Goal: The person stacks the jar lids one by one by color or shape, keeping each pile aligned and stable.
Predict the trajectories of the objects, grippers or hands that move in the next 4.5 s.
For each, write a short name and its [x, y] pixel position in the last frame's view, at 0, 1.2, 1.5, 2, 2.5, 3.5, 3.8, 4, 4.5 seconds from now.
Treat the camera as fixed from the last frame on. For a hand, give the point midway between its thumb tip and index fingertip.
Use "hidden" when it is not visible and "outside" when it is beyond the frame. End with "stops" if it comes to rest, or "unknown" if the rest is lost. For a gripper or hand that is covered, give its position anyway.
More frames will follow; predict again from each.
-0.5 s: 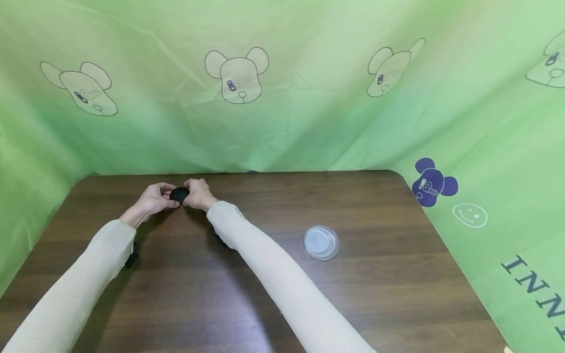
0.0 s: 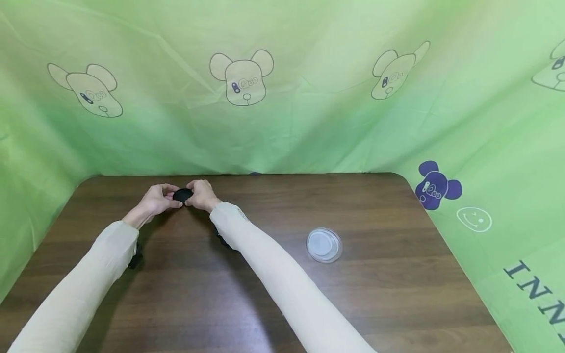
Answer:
round black jar lid: [183, 195] [189, 193] [193, 192] [200, 191] [208, 196] [221, 203] [224, 206] [229, 209] [242, 215]
left hand: [195, 197] [200, 194] [204, 193] [212, 192] [220, 196] [231, 202] [237, 207] [240, 209] [253, 215]
right hand: [201, 194] [205, 192] [210, 190] [219, 189] [226, 193] [239, 201] [244, 205] [248, 207] [260, 214]

